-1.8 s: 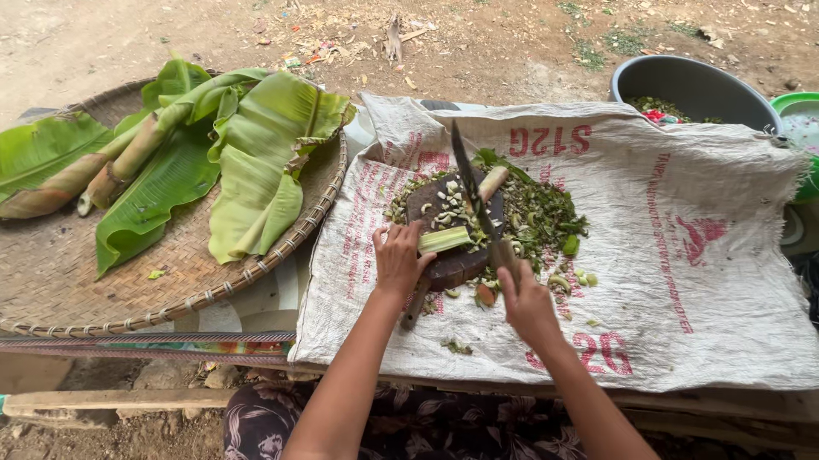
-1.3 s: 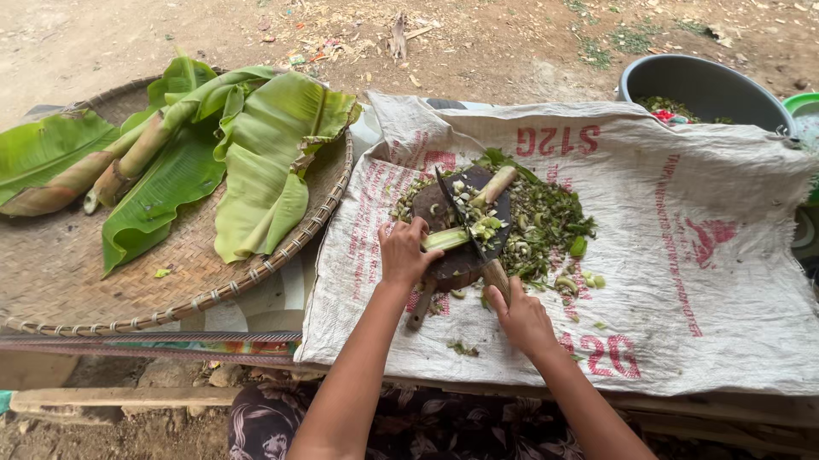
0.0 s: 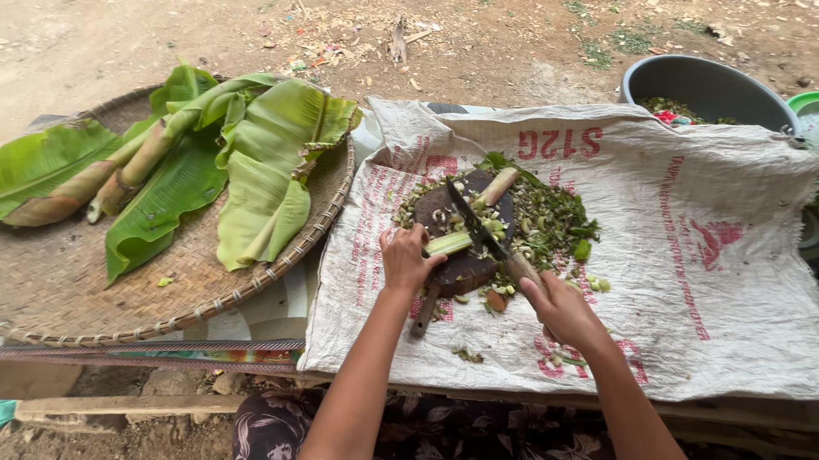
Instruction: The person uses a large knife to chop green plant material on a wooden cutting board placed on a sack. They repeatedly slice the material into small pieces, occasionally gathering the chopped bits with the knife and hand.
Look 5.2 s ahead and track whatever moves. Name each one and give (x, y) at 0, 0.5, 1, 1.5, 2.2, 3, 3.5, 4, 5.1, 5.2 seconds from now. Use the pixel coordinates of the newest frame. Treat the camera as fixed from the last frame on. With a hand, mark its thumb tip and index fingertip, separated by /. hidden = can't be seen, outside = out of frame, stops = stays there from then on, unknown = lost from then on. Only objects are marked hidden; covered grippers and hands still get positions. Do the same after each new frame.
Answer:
large knife with wooden handle: (496, 249) (509, 235) (478, 252) (479, 248) (492, 245) (476, 248) (474, 249) (474, 251) (477, 260) (478, 263)
right hand: (528, 286)/(531, 295) (528, 283)/(533, 290) (497, 288)/(508, 291) (503, 282)/(505, 292) (511, 278)/(518, 289) (494, 280)/(497, 288) (496, 280)/(500, 294) (500, 277)/(493, 292) (504, 294)/(506, 312) (503, 301)/(508, 320)

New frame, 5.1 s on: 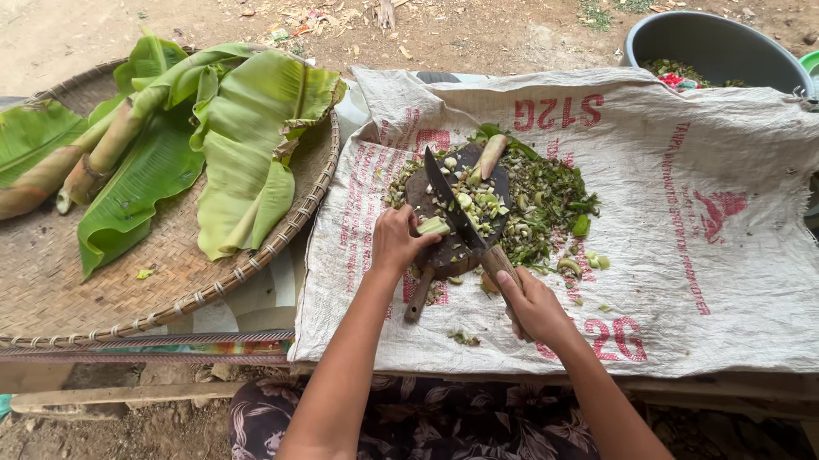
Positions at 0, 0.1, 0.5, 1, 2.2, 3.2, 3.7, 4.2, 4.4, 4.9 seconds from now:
large knife with wooden handle: (475, 239) (475, 242) (470, 254) (495, 218) (496, 231) (471, 238) (476, 232) (468, 251) (468, 251) (462, 239)
right hand: (503, 274)/(505, 292) (502, 282)/(507, 301) (493, 298)/(502, 306) (523, 256)/(509, 268) (508, 269)/(516, 276) (485, 269)/(492, 280) (494, 272)/(496, 282) (494, 295)/(504, 307) (495, 296)/(510, 306) (487, 278)/(485, 287)

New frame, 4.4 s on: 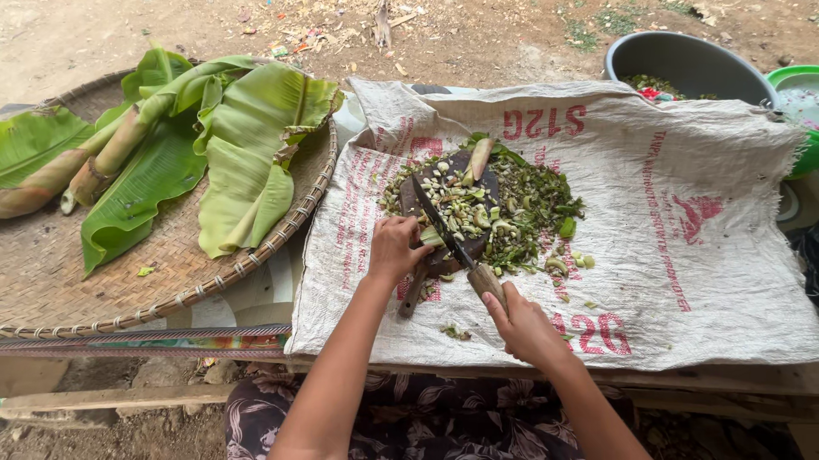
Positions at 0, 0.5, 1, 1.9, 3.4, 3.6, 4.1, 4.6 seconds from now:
large knife with wooden handle: (461, 253) (455, 243) (457, 253) (458, 246) (452, 259) (453, 263) (454, 250) (468, 232)
left hand: (436, 250)/(416, 241) (430, 250)/(411, 242) (431, 250)/(415, 242) (432, 249)/(413, 243) (393, 253)/(391, 202) (387, 274)/(374, 229) (388, 283)/(380, 242) (388, 284)/(381, 248)
right hand: (487, 296)/(501, 307) (479, 280)/(477, 289) (486, 296)/(495, 314) (486, 290)/(493, 308) (471, 297)/(477, 277) (472, 305)/(471, 284) (476, 299)/(488, 300) (490, 275)/(494, 286)

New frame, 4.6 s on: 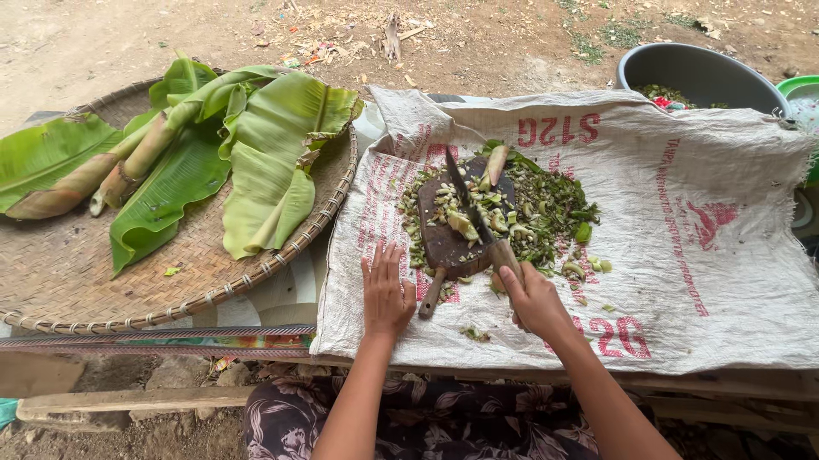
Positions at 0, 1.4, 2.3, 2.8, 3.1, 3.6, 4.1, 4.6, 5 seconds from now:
large knife with wooden handle: (482, 231) (568, 255) (580, 267) (521, 217) (483, 220) (484, 220) (499, 239) (529, 205) (513, 221)
tapered tan-green banana stalk piece: (494, 165) (494, 165) (489, 193) (449, 222) (447, 225) (446, 216) (457, 233) stops
left hand: (404, 283)/(398, 248) (474, 218)/(466, 203) (479, 191)/(471, 202) (426, 256)/(408, 237) (432, 254)/(426, 241) (439, 248)/(432, 240) stops
right hand: (504, 272)/(508, 284) (566, 297)/(559, 302) (584, 318)/(578, 323) (529, 277)/(531, 267) (502, 268)/(513, 266) (499, 272)/(512, 273) (517, 283)/(521, 286) (530, 261)/(528, 258) (529, 253)/(525, 266)

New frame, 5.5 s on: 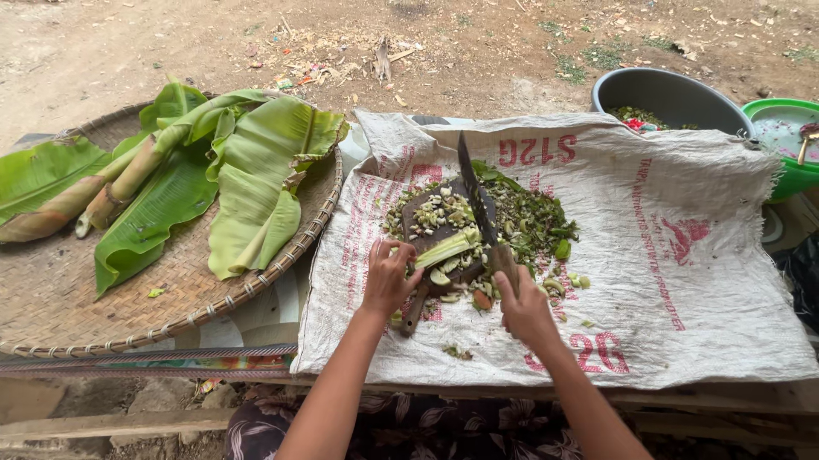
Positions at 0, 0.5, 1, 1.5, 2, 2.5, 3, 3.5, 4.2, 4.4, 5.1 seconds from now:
large knife with wooden handle: (489, 233) (470, 257) (463, 252) (469, 249) (465, 234) (459, 244) (474, 241) (482, 248) (481, 248) (480, 250) (504, 293)
left hand: (423, 265)/(415, 252) (425, 261)/(416, 247) (426, 258)/(417, 246) (405, 251)/(393, 239) (377, 268)/(369, 255) (382, 271)/(374, 257) (378, 272)/(370, 257) (378, 275)/(370, 260) (380, 273)/(374, 257) (388, 265)/(385, 250) (413, 223)/(412, 192)
right hand: (500, 280)/(501, 286) (484, 287)/(492, 290) (479, 286)/(487, 292) (485, 275)/(484, 284) (483, 274)/(489, 274) (472, 286)/(486, 285) (486, 279)/(493, 289) (503, 278)/(508, 289) (495, 291)/(505, 299) (496, 288)/(502, 302) (526, 338)/(517, 340)

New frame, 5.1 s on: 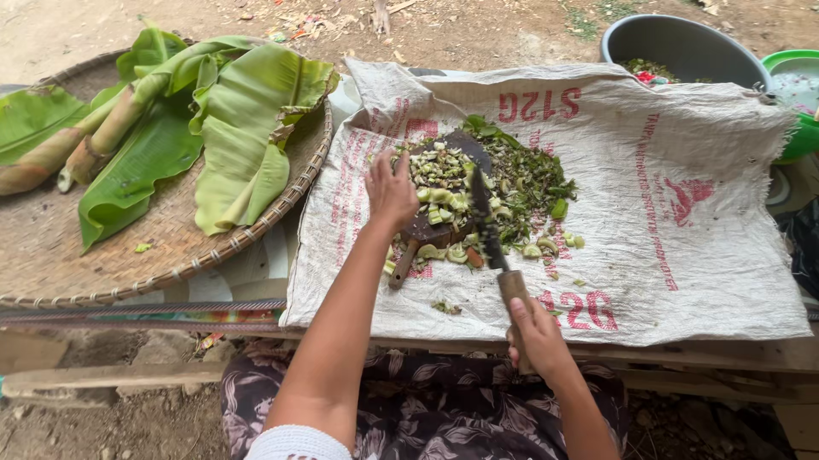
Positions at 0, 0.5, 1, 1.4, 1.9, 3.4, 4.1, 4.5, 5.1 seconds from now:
large knife with wooden handle: (496, 256) (456, 242) (449, 206) (437, 208) (442, 224) (439, 165) (439, 165) (439, 165) (408, 182)
white woven sack with red print: (548, 207) (548, 207) (558, 207) (559, 207) (562, 213) (562, 207) (516, 226) (551, 199) (545, 244)
left hand: (405, 183)/(404, 150) (333, 280)/(287, 255) (367, 252)/(360, 248) (360, 255)/(358, 258) (364, 258)/(361, 263) (405, 264)/(396, 261) (341, 286)/(331, 281) (317, 295)/(309, 286) (306, 328)/(300, 318)
right hand: (515, 299)/(506, 302) (479, 293)/(478, 300) (464, 254)/(469, 260) (451, 255)/(456, 261) (462, 266)/(464, 278) outside outside (549, 377)/(565, 355) (419, 315)/(443, 314)

